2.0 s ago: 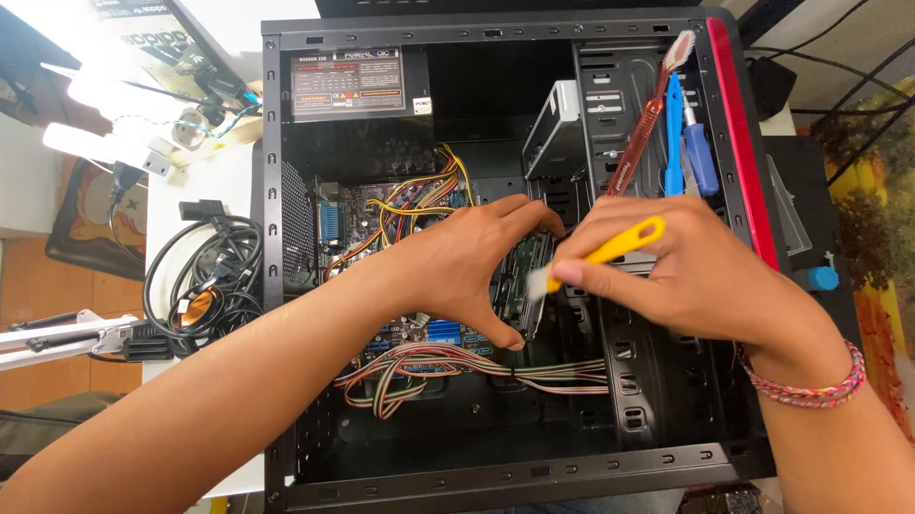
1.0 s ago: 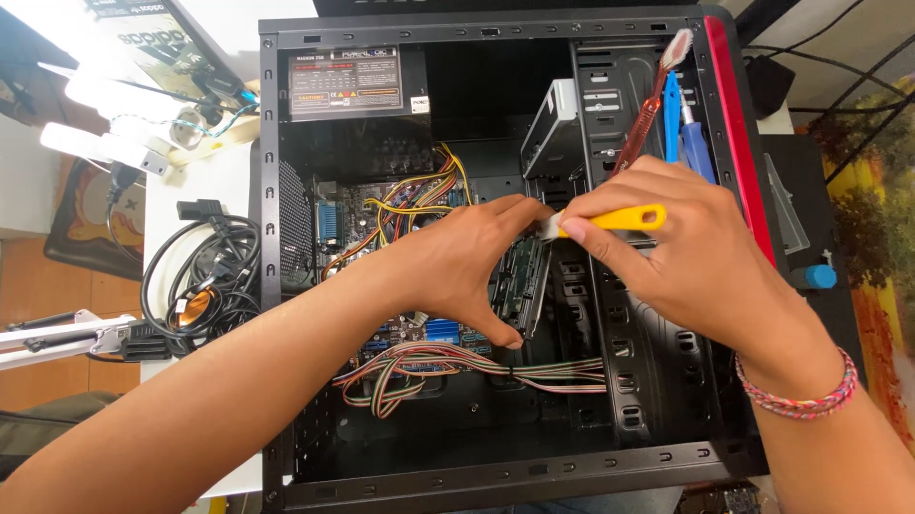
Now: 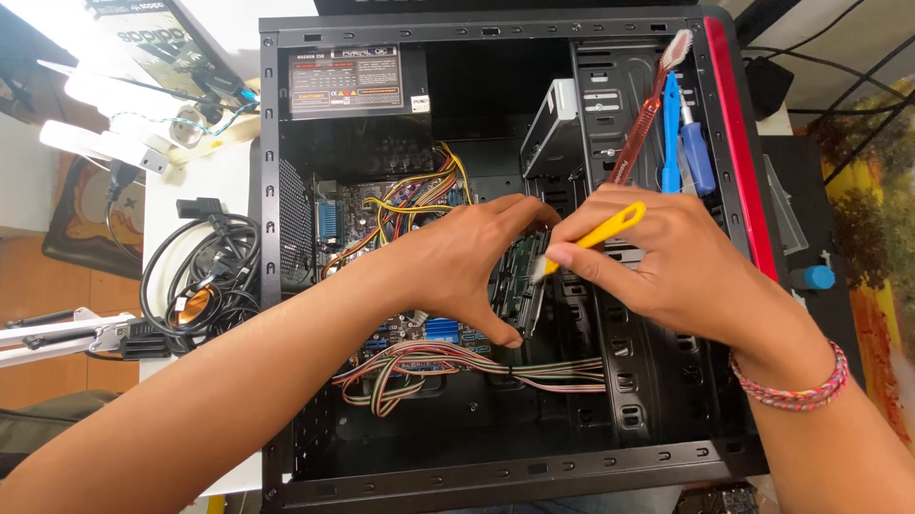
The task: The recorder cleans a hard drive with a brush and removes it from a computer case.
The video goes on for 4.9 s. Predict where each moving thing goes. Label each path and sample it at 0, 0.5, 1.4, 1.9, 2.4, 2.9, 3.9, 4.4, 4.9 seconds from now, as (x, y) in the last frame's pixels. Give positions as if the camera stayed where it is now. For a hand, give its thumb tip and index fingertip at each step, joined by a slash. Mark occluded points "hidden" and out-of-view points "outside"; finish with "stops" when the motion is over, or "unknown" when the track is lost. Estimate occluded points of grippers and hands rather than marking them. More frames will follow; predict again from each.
yellow-handled brush: (589, 238) (597, 215) (591, 233) (581, 263) (543, 296) (574, 283) (605, 207) (602, 213) (609, 205)
left hand: (513, 343)/(553, 224) (514, 344)/(557, 199) (512, 345)/(558, 202) (510, 345)/(561, 213) (507, 342)/(558, 225) (508, 342)/(556, 228) (510, 341)/(562, 187) stops
right hand: (557, 259)/(559, 247) (559, 232)/(561, 225) (565, 249)/(567, 241) (551, 283)/(555, 272) (525, 323)/(534, 308) (549, 307)/(551, 302) (571, 219)/(573, 209) (570, 226)/(573, 218) (582, 216)/(587, 204)

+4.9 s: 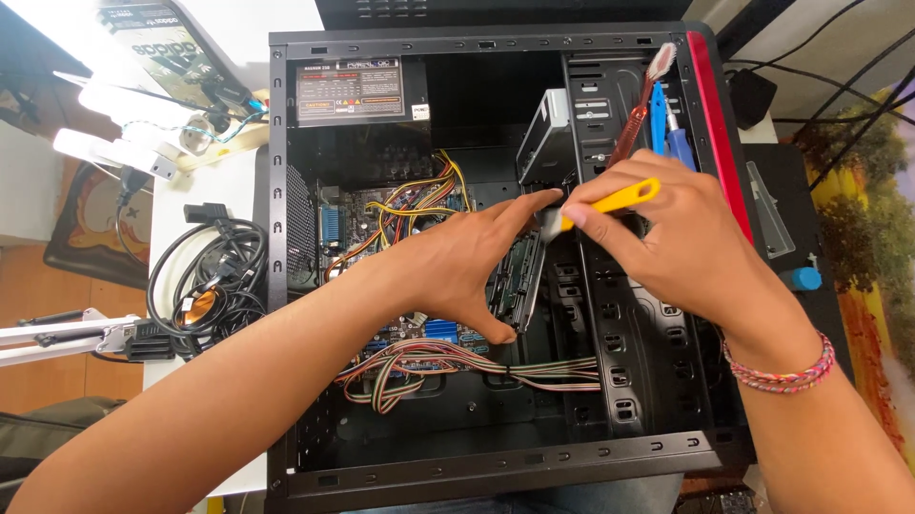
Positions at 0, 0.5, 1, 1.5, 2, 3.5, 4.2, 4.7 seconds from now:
yellow-handled brush: (599, 206) (598, 208) (625, 189) (654, 154) (610, 183) (554, 198) (527, 221) (541, 211)
left hand: (506, 340)/(554, 189) (506, 343)/(552, 189) (509, 346)/(557, 186) (508, 365)/(586, 188) (494, 329)/(598, 233) (507, 361)/(527, 140) (503, 360)/(550, 175) (507, 369)/(544, 160)
right hand: (574, 217)/(578, 205) (566, 219)/(568, 206) (593, 192)/(602, 192) (629, 158)/(611, 186) (544, 284)/(564, 183) (511, 371)/(526, 176) (513, 375)/(522, 202) (524, 395)/(530, 199)

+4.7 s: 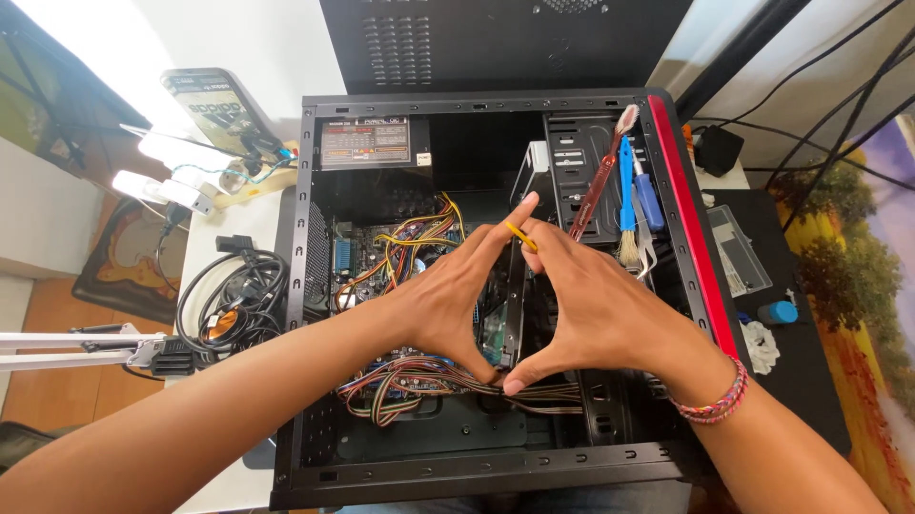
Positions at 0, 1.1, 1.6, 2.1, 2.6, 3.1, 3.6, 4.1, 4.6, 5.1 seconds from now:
yellow-handled brush: (525, 238) (628, 332) (599, 363) (596, 359) (582, 364) (586, 361) (599, 357) (620, 348) (635, 344) (645, 343)
hard drive: (506, 307) (513, 323) (504, 328) (499, 332) (503, 329) (503, 328) (503, 329) (506, 332) (510, 341) (509, 341)
left hand: (498, 378)/(526, 196) (472, 379)/(556, 233) (473, 378)/(572, 237) (462, 372)/(579, 252) (459, 384)/(587, 263) (457, 383)/(588, 263) (460, 385)/(591, 266) (460, 382)/(578, 242) (464, 393)/(591, 261) (457, 397)/(594, 274)
right hand: (512, 399)/(517, 230) (616, 330)/(594, 329) (582, 357)/(574, 334) (582, 359)/(577, 339) (572, 364)/(564, 341) (577, 360)/(569, 339) (590, 355)/(584, 332) (611, 346)/(604, 323) (630, 341)/(624, 312) (633, 335)/(630, 310)

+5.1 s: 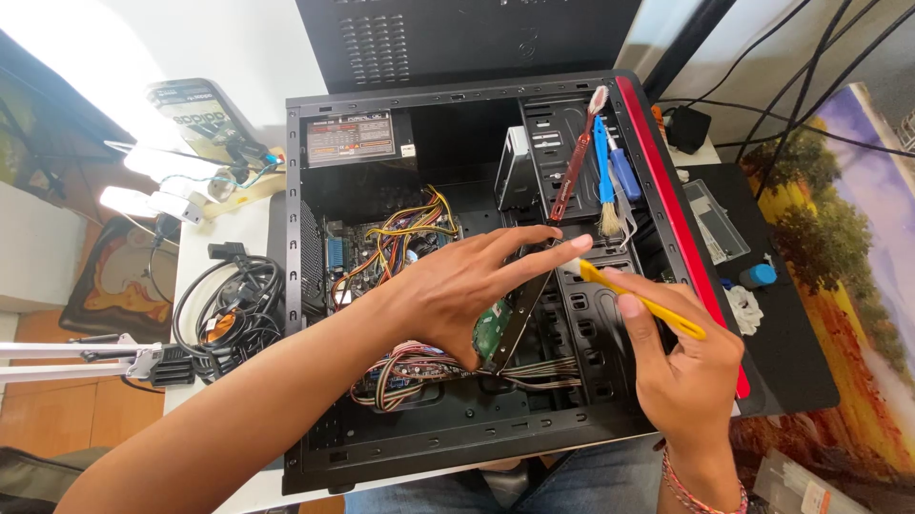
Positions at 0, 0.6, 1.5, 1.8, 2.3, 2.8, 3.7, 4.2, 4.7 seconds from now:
yellow-handled brush: (636, 300) (612, 311) (578, 340) (562, 346) (566, 359) (603, 314) (623, 296) (594, 314) (582, 334)
hard drive: (508, 314) (506, 313) (501, 297) (499, 293) (502, 289) (503, 303) (503, 313) (504, 312) (505, 300)
left hand: (464, 376)/(582, 239) (466, 374)/(580, 237) (469, 352)/(559, 207) (469, 352)/(552, 201) (483, 353)/(550, 188) (465, 365)/(566, 218) (465, 374)/(579, 239) (465, 373)/(574, 225) (466, 365)/(560, 210)
right hand: (624, 294)/(619, 270) (598, 309)/(588, 284) (566, 345)/(554, 321) (552, 358)/(538, 333) (557, 368)/(543, 350) (592, 315)/(585, 289) (613, 297)/(608, 270) (585, 317)/(572, 293) (575, 338)/(562, 315)

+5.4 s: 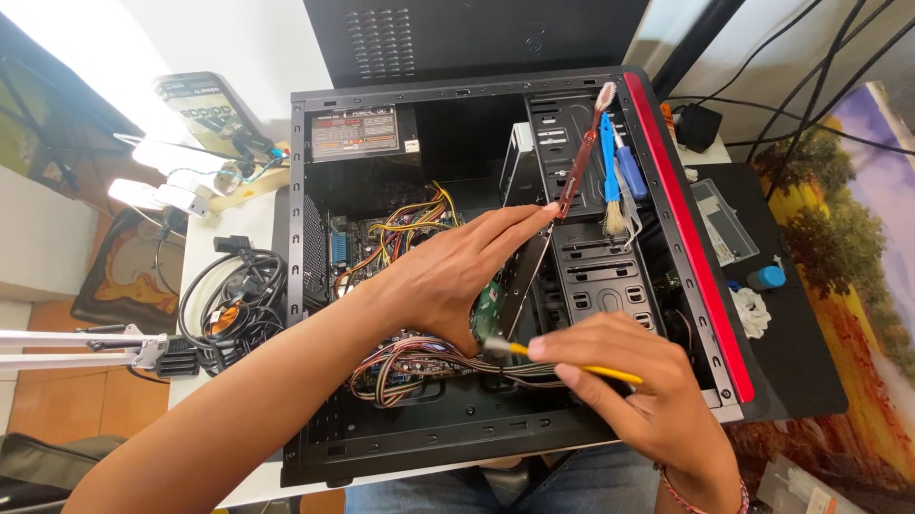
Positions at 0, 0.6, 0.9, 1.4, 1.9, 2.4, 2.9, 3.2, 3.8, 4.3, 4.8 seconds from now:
yellow-handled brush: (563, 360) (569, 357) (604, 313) (663, 232) (580, 209) (568, 258) (567, 265) (622, 260) (615, 331) (603, 332) (629, 316)
hard drive: (506, 293) (504, 293) (502, 299) (509, 299) (526, 286) (539, 289) (529, 285) (515, 292) (512, 300) (510, 308) (510, 313)
left hand: (466, 356)/(550, 203) (467, 350)/(549, 202) (459, 355)/(552, 207) (462, 334)/(574, 278) (482, 291)/(586, 306) (500, 367)/(532, 196) (522, 350)/(541, 200) (482, 347)/(534, 227) (481, 347)/(531, 239) (478, 347)/(537, 248) (472, 346)/(539, 253)
right hand: (560, 368)/(543, 347) (566, 364)/(551, 342) (596, 314)/(586, 290) (633, 241)/(613, 234) (549, 302)/(534, 194) (528, 355)/(529, 235) (513, 352)/(525, 225) (596, 265)/(567, 251) (592, 325)/(575, 310) (581, 333)/(566, 304) (608, 303)/(594, 279)

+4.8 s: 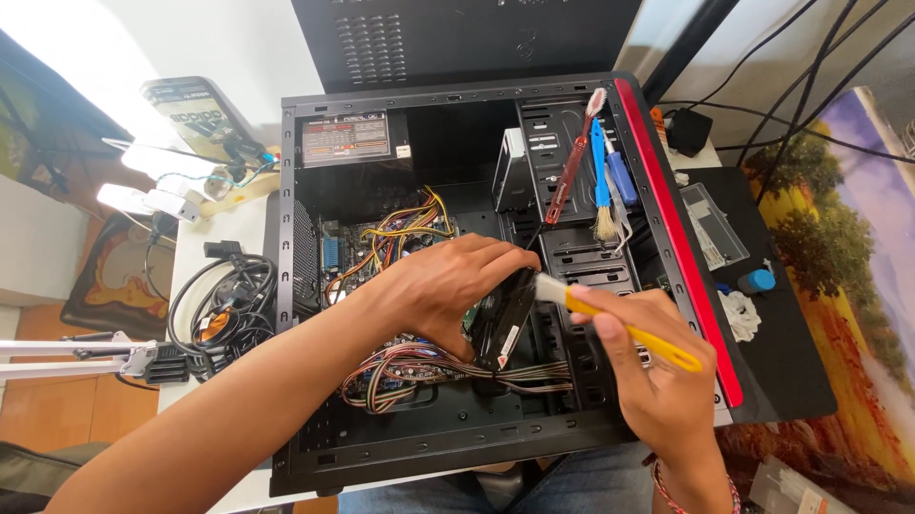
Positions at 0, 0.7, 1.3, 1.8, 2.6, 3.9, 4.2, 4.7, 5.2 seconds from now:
yellow-handled brush: (619, 324) (635, 320) (625, 334) (613, 340) (603, 350) (672, 338) (673, 332) (602, 296) (557, 270)
hard drive: (500, 320) (503, 321) (503, 317) (501, 315) (501, 311) (528, 275) (530, 278) (511, 298) (504, 286)
left hand: (463, 353)/(530, 258) (457, 345)/(538, 270) (477, 361)/(533, 257) (469, 357)/(529, 255) (468, 360)/(519, 251) (513, 293)/(563, 329) (512, 292)/(565, 333) (493, 336)/(528, 234) (519, 343)/(499, 212)
right hand: (597, 310)/(583, 286) (615, 306)/(599, 284) (596, 324)/(585, 296) (591, 335)/(571, 311) (582, 349)/(556, 329) (660, 315)/(615, 329) (647, 311)/(608, 321) (551, 343)/(567, 261) (516, 356)/(524, 210)

